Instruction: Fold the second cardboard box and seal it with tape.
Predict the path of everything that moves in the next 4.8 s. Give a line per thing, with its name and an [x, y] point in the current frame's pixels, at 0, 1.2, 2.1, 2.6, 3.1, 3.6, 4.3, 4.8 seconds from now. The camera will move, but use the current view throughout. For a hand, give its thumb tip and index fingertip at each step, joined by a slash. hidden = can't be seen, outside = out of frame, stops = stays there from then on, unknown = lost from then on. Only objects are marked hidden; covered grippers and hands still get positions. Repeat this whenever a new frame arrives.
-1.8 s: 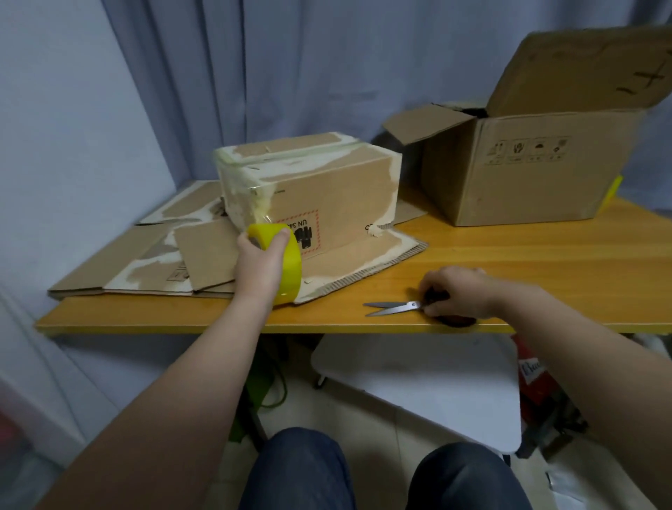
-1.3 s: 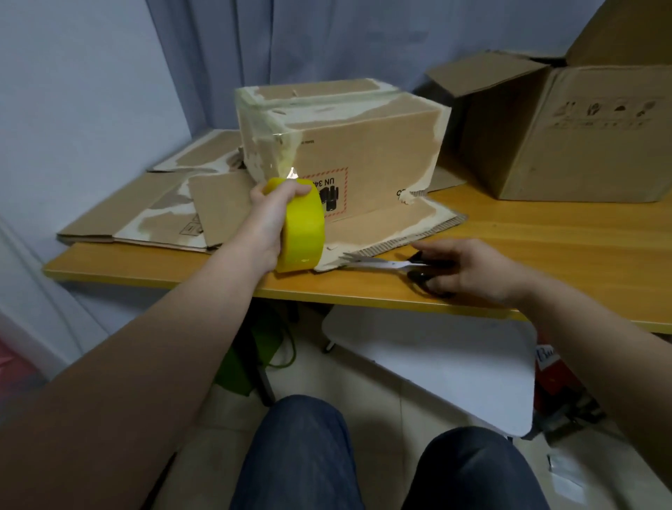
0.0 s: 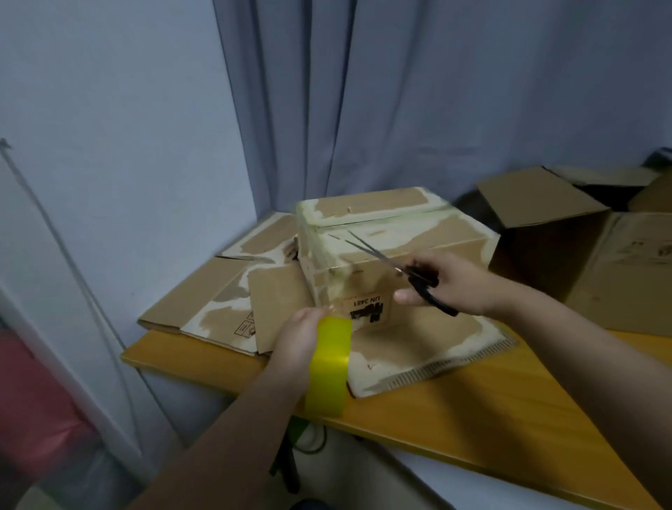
yellow tape roll: [328, 366] [322, 372] [535, 397] [566, 400] [573, 375] [597, 379] [619, 384] [609, 381]
black-handled scissors: [404, 272] [367, 306] [644, 412] outside stops
left hand: [325, 303]/[328, 307] [327, 309]/[326, 312] [535, 339]/[538, 341] [574, 366]/[576, 349] [591, 358]/[582, 337] [605, 363]/[588, 309] [475, 324]/[482, 299] [296, 292]/[333, 244]
right hand: [391, 299]/[396, 281] [365, 329]/[371, 317] [632, 434]/[668, 442] [574, 354]/[577, 306] [598, 332]/[575, 316] [621, 345]/[647, 328] [562, 386]/[569, 321] [370, 283]/[362, 228]

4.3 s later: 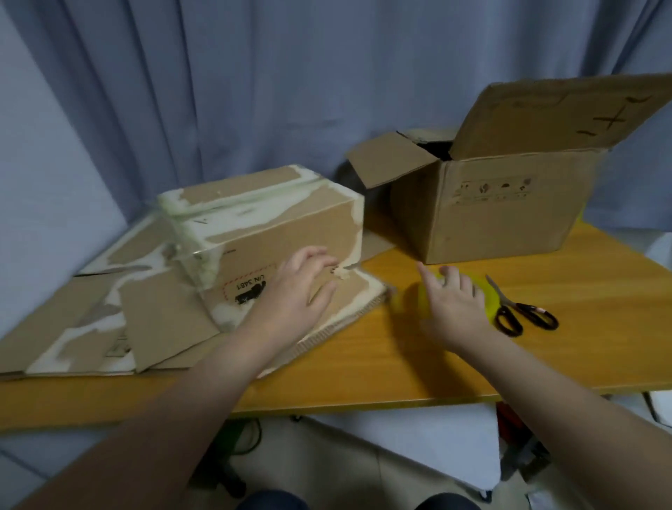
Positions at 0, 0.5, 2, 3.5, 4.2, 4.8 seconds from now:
cardboard box with torn white patches: [267, 242] [257, 244] [246, 259] [281, 258] [286, 255] [286, 256]
left hand: [335, 279]/[340, 255] [163, 292]/[191, 232] [298, 266]/[312, 231] [220, 243]/[231, 238] [227, 279]/[225, 241] [285, 242]/[276, 223]
right hand: [423, 314]/[421, 259] [239, 264]/[219, 209] [325, 274]/[326, 244] [230, 224]/[239, 236] [228, 264]/[253, 241] [287, 278]/[284, 224]

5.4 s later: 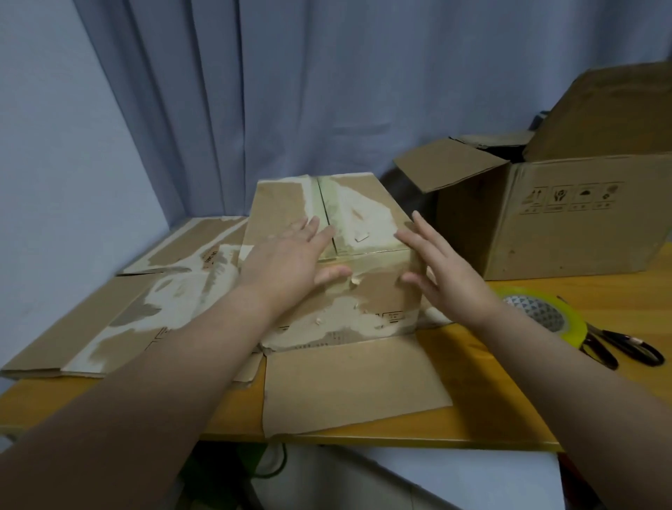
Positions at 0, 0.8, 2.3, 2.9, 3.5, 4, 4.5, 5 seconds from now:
yellow tape roll: [537, 320] [537, 320] [537, 320] [537, 320] [556, 313] [609, 275] [472, 200] [351, 199]
cardboard box with torn white patches: [334, 261] [330, 259] [308, 269] [294, 274] [336, 270] [342, 279] stops
left hand: [352, 266]/[335, 216] [253, 260]/[259, 238] [237, 287]/[224, 251] [348, 299]/[342, 247] [416, 288]/[399, 248] [497, 206]/[488, 207] [330, 127]/[325, 148] [233, 201]/[232, 213]
right hand: [400, 278]/[395, 233] [406, 231]/[385, 222] [354, 213]/[363, 221] [375, 237]/[383, 224] [541, 321]/[549, 291] [536, 246]/[522, 230] [495, 175]/[509, 155] [401, 181]/[405, 101]

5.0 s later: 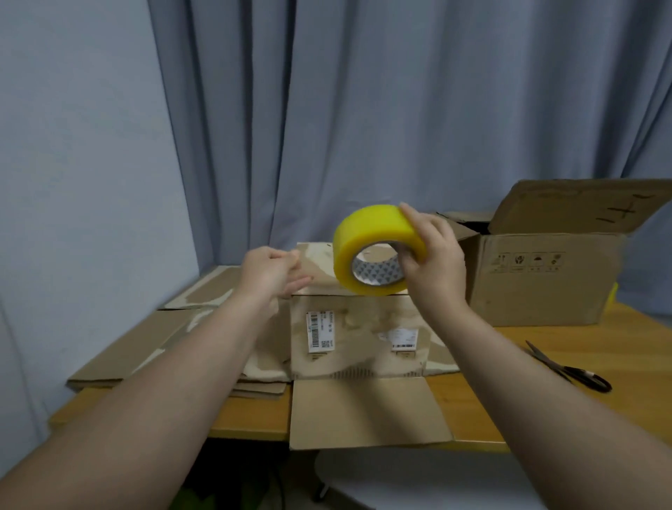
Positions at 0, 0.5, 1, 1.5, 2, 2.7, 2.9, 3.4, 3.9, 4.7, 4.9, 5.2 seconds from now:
yellow tape roll: [380, 250] [344, 258] [326, 265] [338, 265] [353, 272] [354, 265] [352, 261] [352, 256] [380, 255] [423, 256] [441, 243] [466, 252]
left hand: [293, 251]/[293, 258] [261, 288]/[260, 292] [258, 298]/[259, 303] [270, 319]/[271, 322] [291, 327]/[292, 333] [288, 320]/[284, 275] [303, 329]/[305, 279] [304, 309]/[308, 290] [314, 312]/[312, 282] [342, 335]/[342, 303] [343, 333]/[344, 301] [360, 311]/[356, 279]
right hand: [404, 243]/[406, 199] [368, 261]/[349, 245] [347, 266]/[334, 250] [335, 252]/[342, 248] [332, 254]/[340, 249] [333, 248]/[341, 246] [332, 248]/[341, 246] [355, 233]/[371, 220] [389, 219]/[388, 214] [424, 224]/[419, 236] [418, 212]/[425, 228] [431, 229]/[428, 222]

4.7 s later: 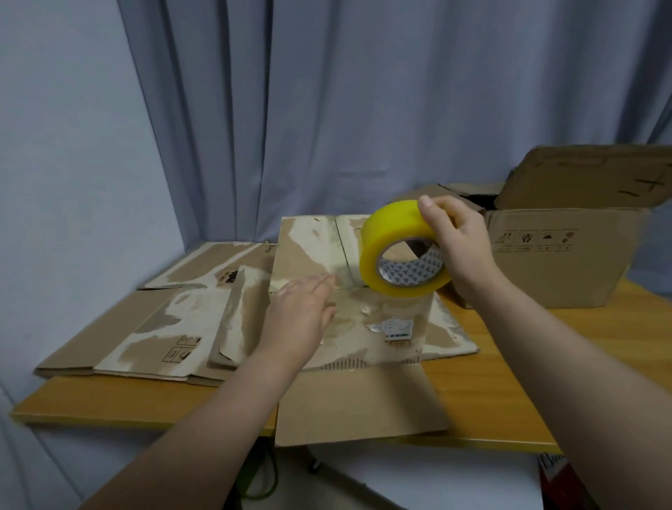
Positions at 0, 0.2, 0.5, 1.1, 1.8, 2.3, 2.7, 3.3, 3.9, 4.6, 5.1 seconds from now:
yellow tape roll: [407, 250] [423, 236] [448, 246] [503, 247] [477, 303] [476, 326] [399, 352] [317, 349] [279, 348] [264, 358] [267, 370]
cardboard box with torn white patches: [352, 294] [349, 292] [349, 292] [351, 288] [349, 288] [354, 292] [343, 280] [340, 279] [340, 284] [341, 282] [346, 284]
left hand: [327, 323]/[328, 288] [328, 321]/[329, 285] [347, 298]/[343, 261] [385, 288]/[376, 257] [421, 311]/[413, 263] [299, 292]/[283, 263] [282, 269]/[253, 244] [273, 253]/[293, 275] [276, 307]/[252, 289] [268, 325]/[240, 299] [264, 326]/[237, 309]
right hand: [419, 200]/[414, 213] [413, 185]/[421, 204] [428, 205]/[426, 196] [452, 215]/[456, 211] [434, 285]/[405, 259] [439, 291]/[413, 268] [377, 288]/[359, 279] [300, 298]/[314, 283] [333, 284]/[337, 243] [272, 275]/[285, 272] [266, 285]/[262, 265]

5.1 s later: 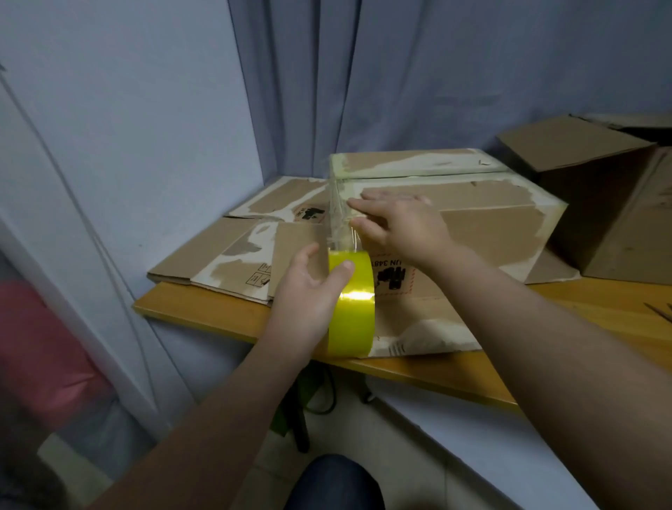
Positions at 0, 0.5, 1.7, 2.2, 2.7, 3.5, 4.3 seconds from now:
yellow tape roll: [349, 304] [344, 305] [378, 286] [379, 306] [377, 309] [358, 311] [335, 308]
black-handled scissors: [662, 313] [662, 313] [662, 313] outside outside [415, 212] [422, 222]
left hand: [351, 258]/[321, 238] [360, 243]/[323, 237] [411, 239]/[353, 217] [426, 271]/[370, 242] [416, 272]/[364, 242] [365, 253]/[337, 254] [345, 256]/[351, 265]
right hand: [352, 217]/[347, 196] [344, 251]/[357, 204] [471, 253]/[459, 225] outside [614, 358]/[645, 339] [395, 239]/[404, 198] [394, 264]/[412, 252]

